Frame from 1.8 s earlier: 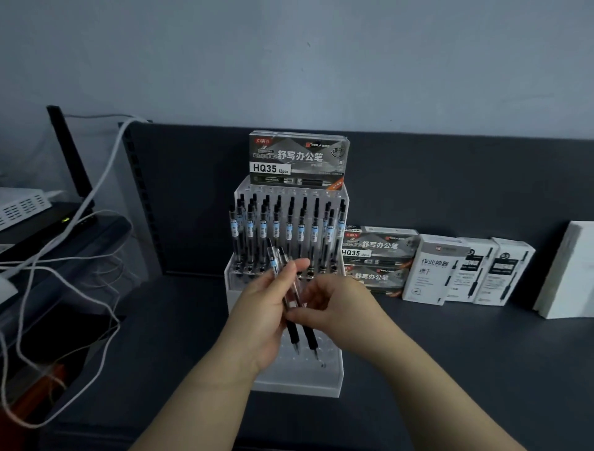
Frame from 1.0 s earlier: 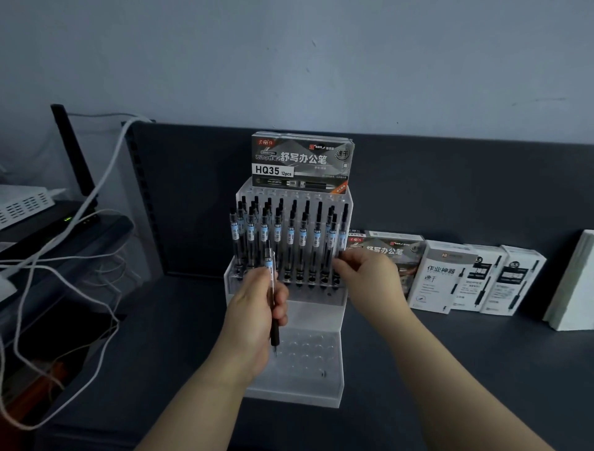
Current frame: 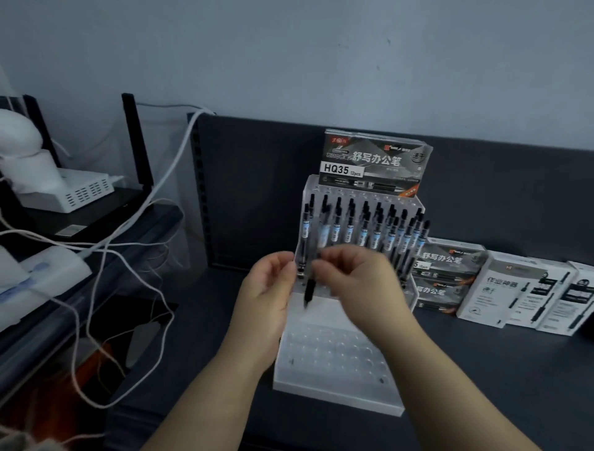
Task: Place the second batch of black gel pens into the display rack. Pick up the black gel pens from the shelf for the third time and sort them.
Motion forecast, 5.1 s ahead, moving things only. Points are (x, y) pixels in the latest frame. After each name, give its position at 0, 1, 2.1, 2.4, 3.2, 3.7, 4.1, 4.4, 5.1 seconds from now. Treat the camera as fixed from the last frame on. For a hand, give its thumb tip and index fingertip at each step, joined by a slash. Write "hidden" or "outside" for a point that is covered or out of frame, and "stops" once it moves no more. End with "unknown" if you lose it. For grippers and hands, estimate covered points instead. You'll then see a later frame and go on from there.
clear gel pen with black grip: (312, 260) (299, 266) hidden hidden hidden hidden hidden hidden hidden
left hand: (292, 264)/(299, 254) (293, 271)/(298, 269) outside outside outside outside outside outside outside
right hand: (311, 261)/(310, 258) (303, 252)/(303, 248) outside outside outside outside outside outside outside

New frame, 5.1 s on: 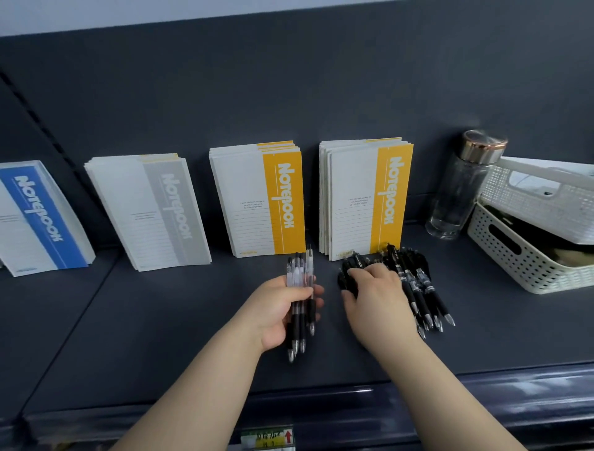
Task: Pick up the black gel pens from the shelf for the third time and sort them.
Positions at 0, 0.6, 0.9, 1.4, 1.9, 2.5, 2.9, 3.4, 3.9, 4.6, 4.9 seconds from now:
bunch of clear gel pens: (300, 305) (286, 309) (254, 306) outside outside outside outside outside outside outside outside
bunch of black gel pens: (357, 274) (345, 285) (331, 276) (78, 331) outside outside outside outside outside outside outside
left hand: (312, 293)/(320, 282) (297, 294)/(301, 283) (269, 291)/(274, 277) (5, 367)/(15, 349) outside outside outside outside outside outside outside
right hand: (343, 284)/(348, 268) (348, 293)/(349, 283) (320, 279)/(321, 277) (35, 337)/(38, 342) outside outside outside outside outside outside outside

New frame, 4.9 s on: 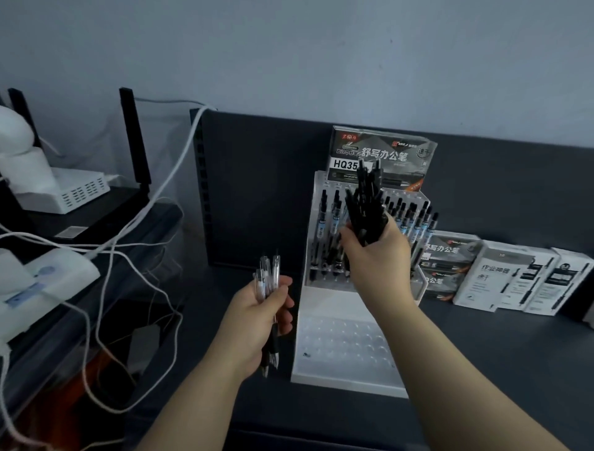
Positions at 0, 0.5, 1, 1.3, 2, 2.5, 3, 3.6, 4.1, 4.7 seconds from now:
bunch of clear gel pens: (269, 312) (270, 309) (288, 312) (311, 315) (321, 321) (288, 301) (283, 307) (284, 306) (302, 308) (330, 323)
bunch of black gel pens: (368, 209) (348, 219) (371, 253) (365, 279) (384, 283) (411, 211) (404, 191) (366, 205) (393, 239) (397, 270)
left hand: (284, 287)/(294, 282) (285, 284)/(295, 278) (306, 282)/(317, 275) (339, 300)/(345, 293) (349, 300)/(352, 293) (303, 270)/(311, 272) (296, 272)/(308, 274) (294, 274)/(307, 271) (317, 271)/(332, 270) (353, 287)/(371, 294)
right hand: (343, 222)/(350, 218) (335, 235)/(341, 229) (344, 254)/(350, 256) (336, 281)/(345, 283) (353, 278)/(361, 278) (376, 216)/(386, 217) (373, 196)/(389, 195) (353, 221)/(356, 213) (364, 244)/(371, 246) (366, 269)/(375, 272)

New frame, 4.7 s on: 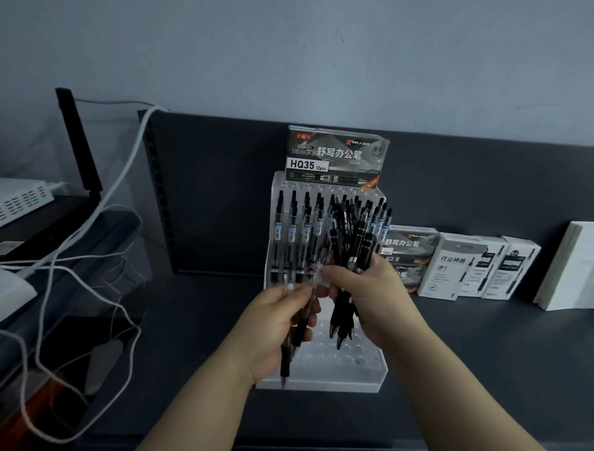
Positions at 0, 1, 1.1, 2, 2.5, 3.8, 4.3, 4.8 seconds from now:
bunch of clear gel pens: (288, 325) (267, 317) (269, 320) (316, 311) (336, 287) (329, 250) hidden hidden
bunch of black gel pens: (351, 268) (349, 201) (340, 211) (357, 261) (370, 248) (358, 208) (328, 321) (269, 351)
left hand: (311, 287)/(328, 293) (273, 264)/(288, 280) (263, 263)/(281, 283) (325, 279)/(335, 276) (341, 278)/(341, 270) (305, 289)/(307, 264) (316, 329)/(340, 328) (281, 351)/(298, 361)
right hand: (322, 268)/(329, 271) (328, 215)/(336, 210) (322, 224)/(331, 222) (328, 269)/(334, 268) (341, 252)/(351, 251) (337, 221)/(351, 223) (309, 305)/(318, 328) (265, 320)/(268, 356)

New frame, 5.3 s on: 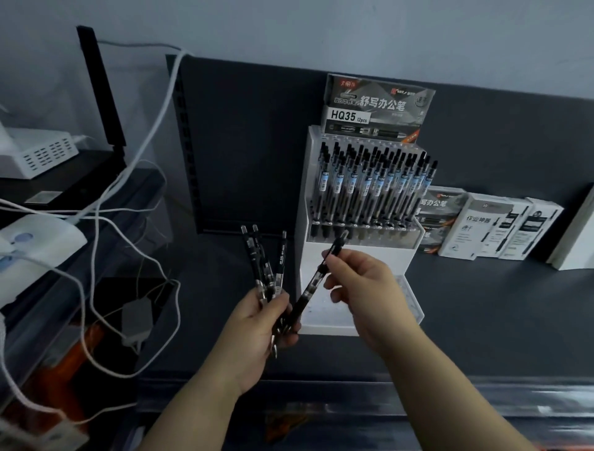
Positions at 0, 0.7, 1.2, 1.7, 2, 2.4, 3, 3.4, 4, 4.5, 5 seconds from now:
bunch of black gel pens: (269, 288) (257, 283) (256, 282) (255, 278) (257, 278) (258, 278) (260, 275) (289, 270) (272, 281) (272, 290) (281, 282)
black gel pen: (317, 277) (324, 238) (311, 252) stops
black gel pen: hidden hidden hidden hidden hidden hidden hidden (307, 261) (337, 232) (325, 255) (327, 253)
left hand: (287, 293)/(291, 298) (275, 296)/(275, 300) (274, 298)/(275, 300) (275, 289)/(274, 297) (276, 285)/(274, 298) (279, 286)/(277, 299) (279, 283)/(279, 295) (308, 292)/(308, 299) (282, 284)/(292, 288) (284, 289)/(295, 290) (293, 287)/(307, 285)
right hand: (325, 257)/(318, 262) (330, 225)/(327, 224) (308, 243)/(319, 239) (320, 246)/(318, 241) (319, 247)/(318, 242) (327, 223)/(321, 215) (313, 222)/(313, 226) (313, 225)/(312, 243) (352, 193)/(344, 204) (334, 221)/(329, 231) (335, 218)/(334, 216)

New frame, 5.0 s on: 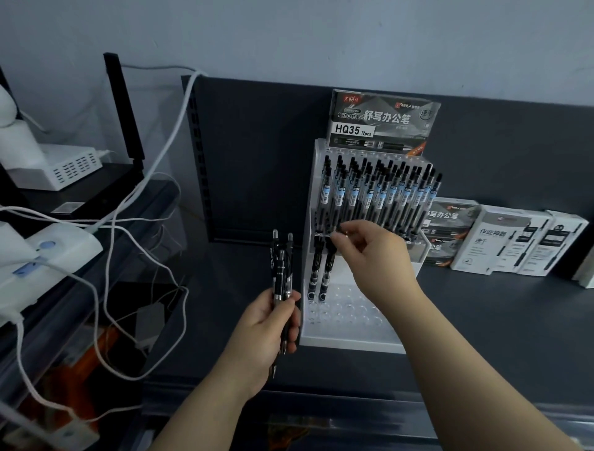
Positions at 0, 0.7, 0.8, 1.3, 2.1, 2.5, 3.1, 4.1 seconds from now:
bunch of black gel pens: (281, 293) (273, 289) (269, 289) (280, 290) (334, 295) (312, 289) (316, 288) hidden
black gel pen: hidden (343, 263) (352, 245) (340, 268) (342, 265) stops
black gel pen: hidden hidden hidden hidden (347, 284) (377, 238) (354, 268) (358, 260)
left hand: (293, 298)/(307, 297) (288, 287)/(297, 290) (282, 289)/(293, 293) (293, 285)/(302, 289) (344, 298)/(350, 294) (312, 293)/(316, 295) (315, 292)/(321, 292) (355, 286)/(355, 275)
right hand: (336, 230)/(336, 228) (361, 221)/(357, 215) (364, 213)/(361, 199) (346, 244)/(344, 231) (342, 245)/(344, 249) (390, 209)/(390, 201) (354, 249)/(360, 242) (384, 226)/(388, 218)

